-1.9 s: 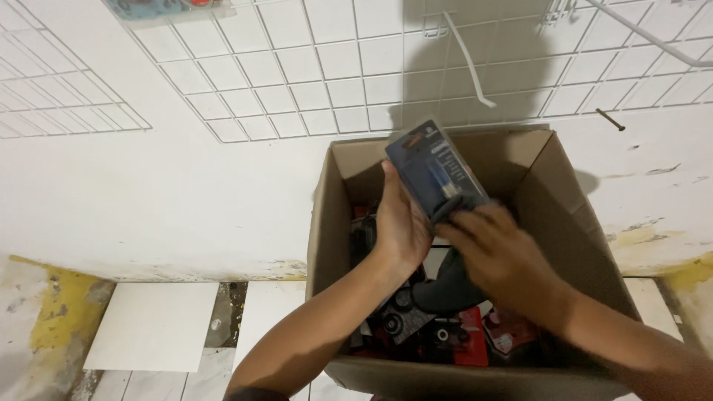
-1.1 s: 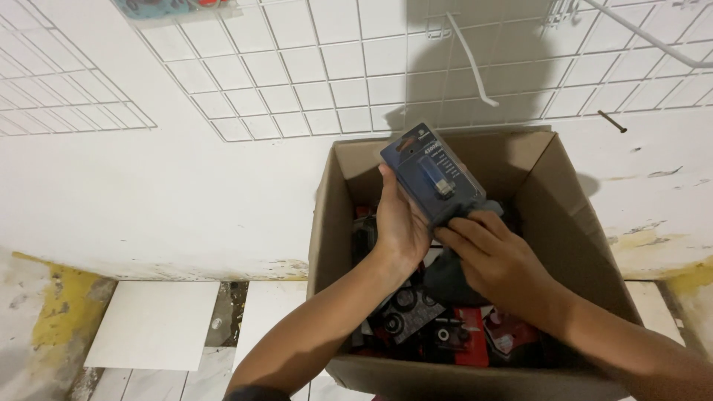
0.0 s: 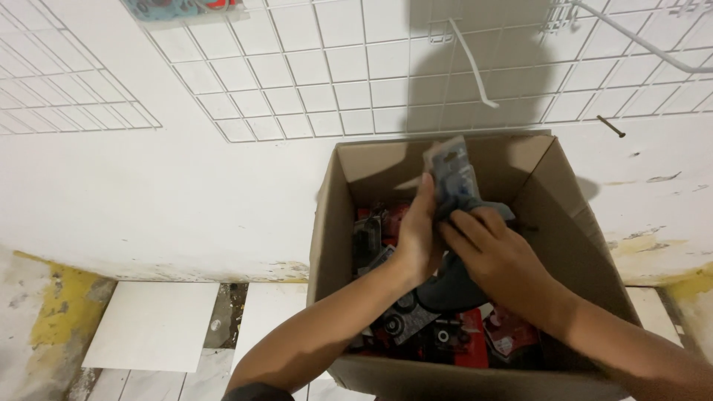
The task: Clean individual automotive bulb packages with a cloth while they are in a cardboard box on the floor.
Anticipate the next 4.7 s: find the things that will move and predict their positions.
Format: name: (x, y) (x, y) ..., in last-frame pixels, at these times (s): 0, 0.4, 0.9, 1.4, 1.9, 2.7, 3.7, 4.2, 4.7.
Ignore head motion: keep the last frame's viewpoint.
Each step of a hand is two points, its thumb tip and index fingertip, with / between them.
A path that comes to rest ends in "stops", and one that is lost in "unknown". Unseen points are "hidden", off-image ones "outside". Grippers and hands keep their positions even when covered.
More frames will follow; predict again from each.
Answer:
blue bulb blister package: (453, 182) (470, 179) (466, 191) (458, 220) (460, 221) (481, 204) (467, 207) (470, 211) (471, 205)
gray and yellow cloth: (457, 267) (466, 251) (475, 246) (477, 242) (481, 238) (496, 236) (496, 236) (487, 236) (490, 235)
left hand: (423, 167)/(461, 169) (435, 165)/(470, 166) (454, 181)/(487, 172) (464, 187)/(498, 192) (458, 184)/(500, 186) (476, 198)/(491, 161) (468, 173)/(461, 143) (463, 179)/(482, 156) (473, 161)/(470, 148)
right hand: (459, 233)/(441, 225) (478, 212)/(455, 201) (481, 211)/(461, 205) (482, 201)/(465, 195) (492, 197)/(471, 187) (526, 186)/(514, 170) (513, 187)/(490, 180) (505, 197)/(468, 188) (502, 192)/(486, 180)

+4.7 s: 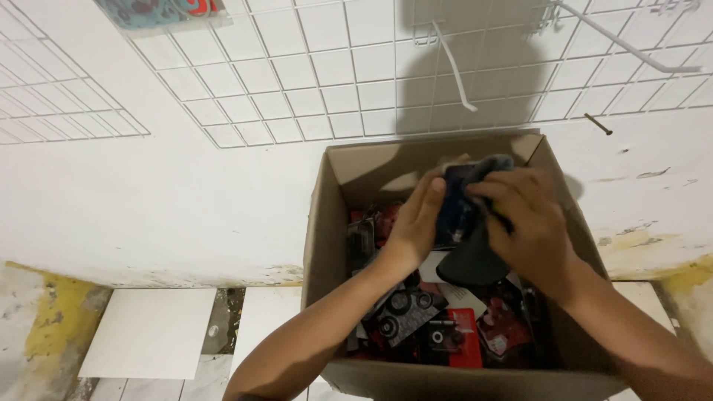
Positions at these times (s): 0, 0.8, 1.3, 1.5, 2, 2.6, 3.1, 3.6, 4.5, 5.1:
blue bulb blister package: (457, 207) (448, 201) (444, 198) (414, 177) (413, 177) (415, 173) (419, 179) (438, 186) (442, 171) (434, 176)
gray and yellow cloth: (477, 236) (480, 229) (476, 241) (461, 256) (458, 250) (443, 257) (445, 273) (451, 270) (448, 248) (450, 263)
left hand: (456, 164)/(455, 151) (411, 169)/(444, 166) (410, 159)/(412, 148) (370, 161)/(396, 149) (362, 171)/(405, 162) (371, 164)/(436, 156) (368, 174)/(435, 160) (408, 178)/(446, 172) (422, 183)/(450, 181) (395, 165)/(456, 160)
right hand: (487, 193)/(472, 182) (490, 184)/(479, 177) (493, 202)/(466, 180) (471, 222)/(443, 208) (468, 225)/(452, 204) (449, 266)/(424, 235) (453, 271)/(429, 242) (439, 222)/(417, 196) (458, 221)/(434, 191) (461, 263)/(436, 235)

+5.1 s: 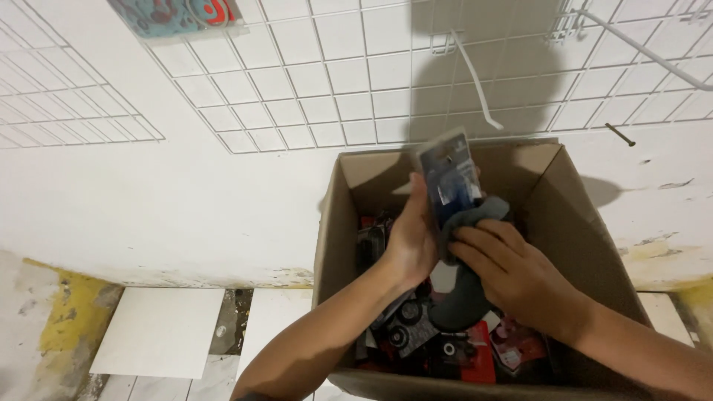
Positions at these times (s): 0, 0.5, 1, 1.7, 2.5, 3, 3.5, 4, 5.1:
blue bulb blister package: (450, 185) (455, 192) (439, 188) (456, 196) (465, 202) (464, 204) (459, 204) stops
gray and yellow cloth: (466, 273) (488, 261) (476, 256) (462, 259) (459, 255) (458, 247) (478, 249) (488, 234) (461, 260)
left hand: (411, 173)/(473, 169) (412, 174)/(461, 155) (431, 180)/(441, 172) (418, 164)/(458, 180) (437, 167)/(475, 195) (434, 161)/(477, 189) (437, 172)/(476, 169) (441, 182)/(468, 187) (433, 174)/(463, 191)
right hand: (477, 273)/(452, 244) (501, 236)/(489, 220) (502, 218)/(487, 184) (469, 244)/(442, 233) (457, 258)/(436, 252) (464, 256)/(440, 248) (491, 230)/(468, 214) (506, 216)/(484, 195) (442, 255)/(426, 254)

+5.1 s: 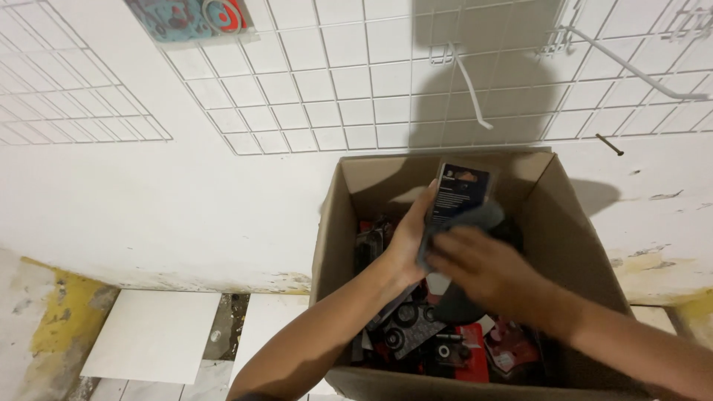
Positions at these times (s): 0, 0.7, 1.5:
gray and yellow cloth: (459, 262) (481, 240) (465, 281)
right hand: (440, 257)/(425, 256) (483, 191)/(464, 190) (480, 257)/(458, 260)

